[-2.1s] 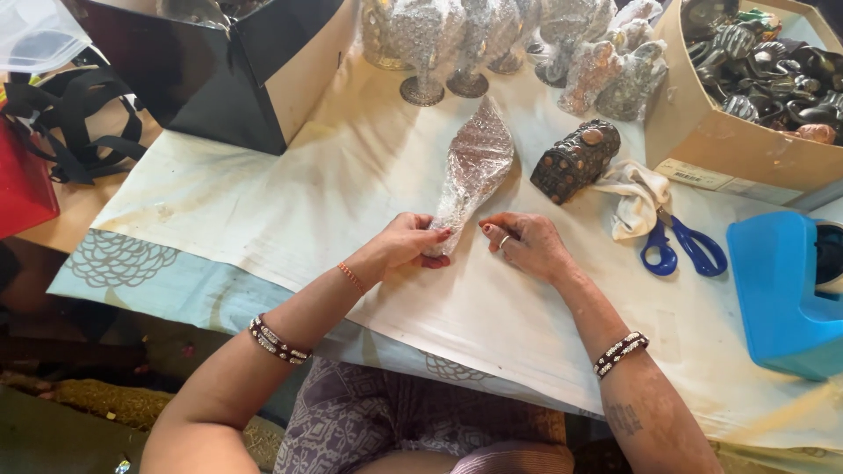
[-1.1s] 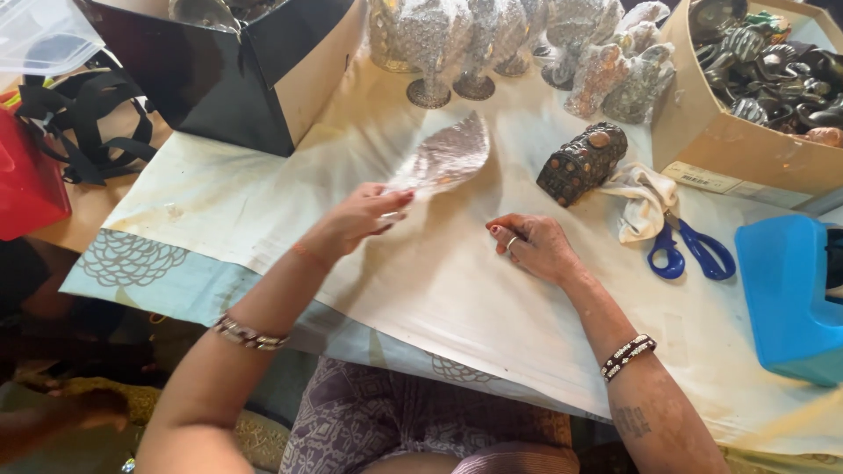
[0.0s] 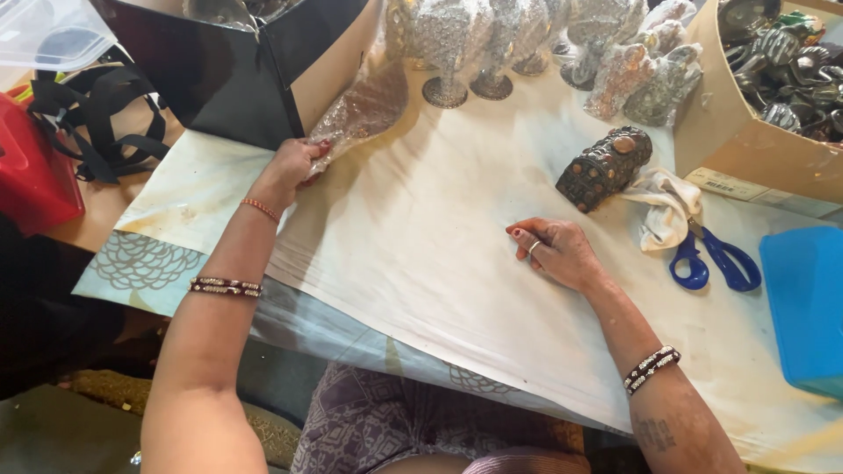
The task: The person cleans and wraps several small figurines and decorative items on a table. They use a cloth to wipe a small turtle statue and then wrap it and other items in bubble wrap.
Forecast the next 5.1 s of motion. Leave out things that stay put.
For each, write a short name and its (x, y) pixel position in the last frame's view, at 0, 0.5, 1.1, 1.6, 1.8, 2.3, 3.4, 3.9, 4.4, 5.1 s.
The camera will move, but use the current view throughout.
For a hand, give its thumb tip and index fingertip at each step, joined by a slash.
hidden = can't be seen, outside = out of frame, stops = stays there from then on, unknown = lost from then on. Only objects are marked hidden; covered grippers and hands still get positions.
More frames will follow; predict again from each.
bubble-wrapped leaf-shaped item: (365, 108) (364, 105) (381, 96) (378, 115) stops
dark stone-studded box: (605, 167) (605, 167) (605, 167) (605, 167) (605, 167) (605, 167) (617, 161) (532, 195) (531, 202) (244, 155)
left hand: (327, 145)/(334, 151) (336, 140)/(330, 153) (368, 144)/(371, 127) (544, 223)/(551, 192) (551, 229)/(559, 223) (549, 235)/(569, 230) (525, 222)/(521, 179) (522, 234)/(520, 145) (517, 225)/(513, 159) (264, 189)/(211, 129)
right hand: (516, 234)/(509, 235) (516, 236)/(510, 235) (523, 240)/(517, 239) (542, 221)/(556, 190) (518, 242)/(552, 180) (491, 278)/(503, 214) (575, 178)/(605, 154) (545, 201)/(552, 169) (607, 158)/(559, 164) (561, 170)/(553, 176)

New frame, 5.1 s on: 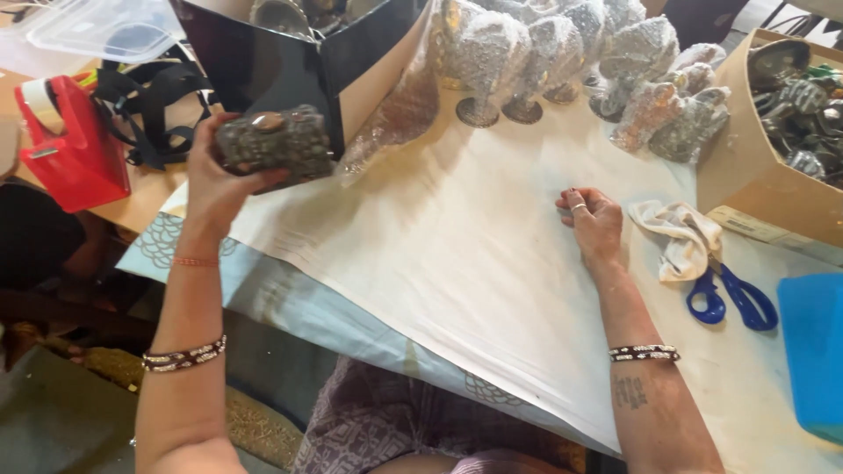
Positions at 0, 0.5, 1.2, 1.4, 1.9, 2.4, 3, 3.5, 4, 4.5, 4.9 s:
dark stone-studded box: (274, 145) (275, 160) (278, 173) stops
white cloth: (680, 237) (680, 237) (680, 237) (680, 237) (680, 237) (680, 237) (666, 224) (600, 210) (625, 224) (603, 228) (622, 223)
left hand: (288, 179)/(246, 118) (270, 184)/(232, 115) (557, 248)/(561, 207) (562, 242)/(560, 203) (548, 238)/(562, 205) (550, 235)/(566, 212) (549, 236)/(563, 213) (561, 241)/(570, 216) (561, 243)/(580, 236) (562, 249)/(566, 219) (566, 251)/(568, 222)
right hand: (572, 189)/(564, 194) (571, 195)/(565, 198) (571, 203)/(570, 200) (574, 202)/(574, 197) (573, 232)/(573, 220) (657, 370)/(661, 345) (653, 243)/(676, 213) (618, 241)/(623, 207) (632, 239)/(643, 211) (606, 249)/(614, 222) (636, 230)/(639, 218)

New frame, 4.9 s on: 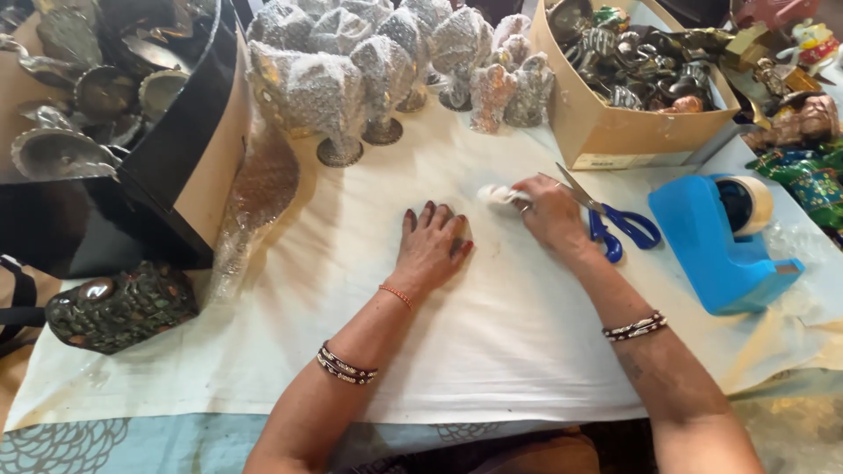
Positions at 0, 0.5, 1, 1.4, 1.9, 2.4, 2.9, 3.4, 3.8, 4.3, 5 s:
white cloth: (504, 199) (598, 87) (494, 161) (482, 179) (593, 54) (606, 46) (601, 29) (507, 206) (543, 202) (502, 225) (500, 224)
metal lion figurine: hidden hidden hidden hidden hidden hidden outside (483, 187) (448, 196) (433, 193) (423, 220)
left hand: (469, 245)/(460, 217) (472, 247)/(463, 221) (474, 245)/(464, 218) (475, 243)/(464, 215) (475, 242)/(465, 215) (475, 242)/(463, 216) (476, 241)/(464, 213) (455, 199)/(447, 180) (424, 195)/(430, 196) (396, 188)/(411, 187) (388, 184)/(403, 200)
right hand: (518, 200)/(516, 188) (607, 86)/(614, 74) (514, 164)/(512, 158) (507, 175)/(493, 163) (600, 66)/(622, 30) (594, 52)/(629, 42) (610, 46)/(636, 4) (513, 171)/(501, 170) (535, 186)/(548, 179) (506, 237)/(505, 208) (513, 237)/(504, 206)

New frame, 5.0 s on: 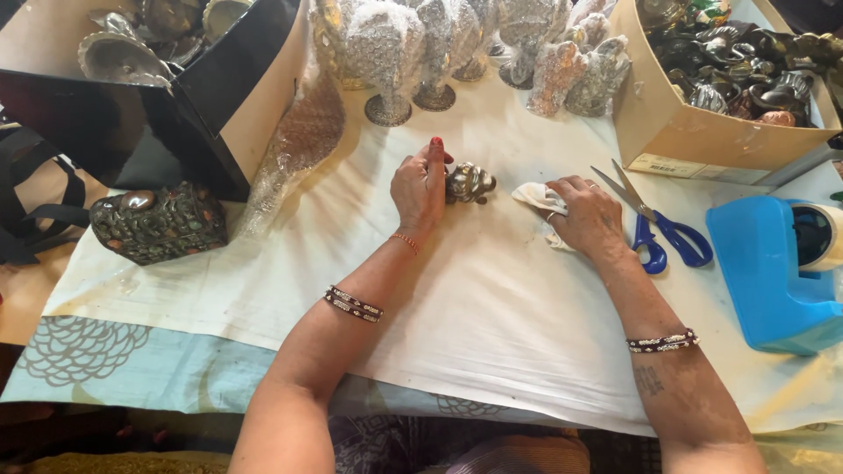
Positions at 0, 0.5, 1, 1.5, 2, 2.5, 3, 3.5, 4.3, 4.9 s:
white cloth: (541, 201) (548, 222) (495, 173) (516, 177) (532, 168) (528, 176) (541, 163) (535, 162) (527, 166) (523, 169)
metal lion figurine: (465, 183) (461, 165) (472, 187) (482, 192) (497, 188) (504, 199) (511, 189) (510, 190) (508, 195) (504, 197)
left hand: (438, 140)/(450, 160) (454, 145)/(450, 151) (490, 174)/(477, 168) (490, 172)/(491, 174) (493, 175)/(489, 172) (493, 179)/(490, 169) (525, 200)/(497, 167) (515, 202)/(503, 169) (509, 215)/(506, 165) (513, 217)/(503, 169)
right hand: (551, 217)/(549, 185) (560, 246)/(541, 203) (512, 208)/(510, 170) (537, 201)/(528, 177) (541, 196)/(538, 176) (551, 186)/(551, 168) (550, 189)/(551, 168) (551, 197)/(545, 175) (542, 198)/(543, 175) (546, 199)/(546, 163)

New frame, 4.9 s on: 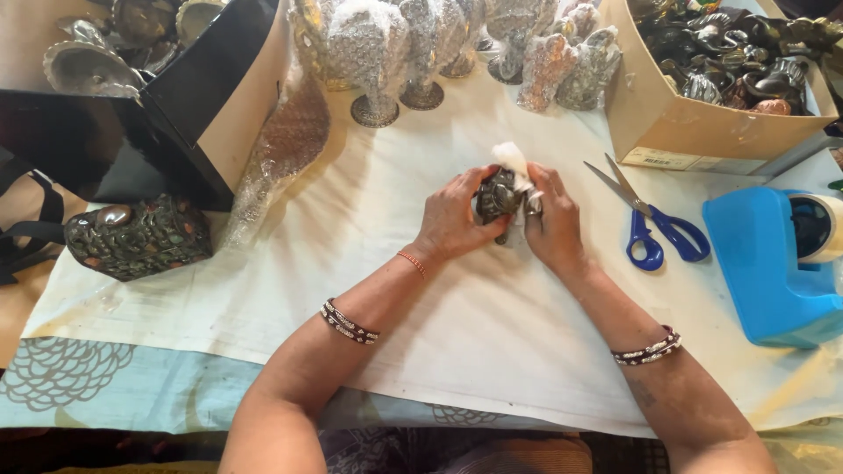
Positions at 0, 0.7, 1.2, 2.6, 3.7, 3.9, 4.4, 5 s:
white cloth: (515, 169) (519, 174) (534, 194) (534, 189) (517, 174) (516, 173) (537, 169) (551, 177)
metal lion figurine: (497, 198) (491, 193) (498, 192) (517, 214) (484, 189) (484, 187) (488, 184) (500, 192)
left hand: (507, 218)/(494, 169) (502, 213)/(491, 166) (510, 215)/(488, 173) (515, 238)/(521, 190) (506, 202)/(483, 165) (505, 201)/(483, 162) (493, 192)/(473, 164) (504, 212)/(494, 168)
right hand: (540, 198)/(538, 162) (537, 204)/(532, 176) (548, 196)/(538, 180) (556, 192)/(544, 180) (549, 201)/(534, 173) (543, 202)/(527, 182) (546, 194)/(543, 176) (559, 186)/(561, 175)

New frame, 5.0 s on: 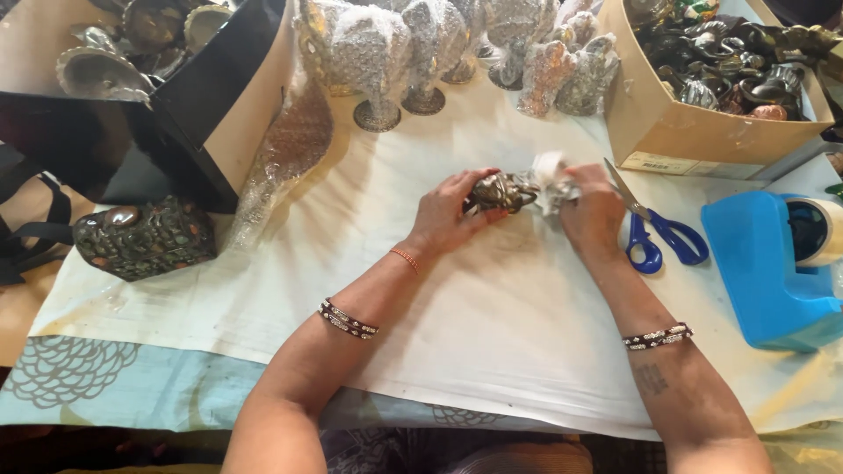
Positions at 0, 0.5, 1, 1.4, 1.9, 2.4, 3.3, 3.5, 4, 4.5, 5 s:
white cloth: (552, 179) (534, 185) (534, 186) (535, 170) (529, 186) (530, 185) (550, 172) (535, 173) (526, 188) (525, 207) (519, 227)
metal lion figurine: (501, 194) (517, 212) (512, 203) (499, 192) (491, 191) (495, 195) (523, 222) (519, 210) (467, 175) (500, 185) (503, 194)
left hand: (505, 213)/(495, 170) (514, 238)/(519, 188) (513, 227)/(511, 180) (510, 209)/(495, 164) (508, 211)/(490, 162) (512, 218)/(494, 168) (519, 244)/(523, 193) (516, 237)/(515, 186) (497, 197)/(457, 165) (503, 213)/(485, 176) (467, 208)/(466, 153)
right hand: (560, 188)/(561, 177) (556, 199)/(543, 186) (562, 202)/(546, 188) (554, 194)/(548, 180) (538, 207)/(529, 185) (535, 206)/(536, 181) (562, 190)/(561, 173) (559, 190)/(551, 176) (550, 205)/(543, 184) (523, 204)/(522, 164) (510, 224)/(513, 169)

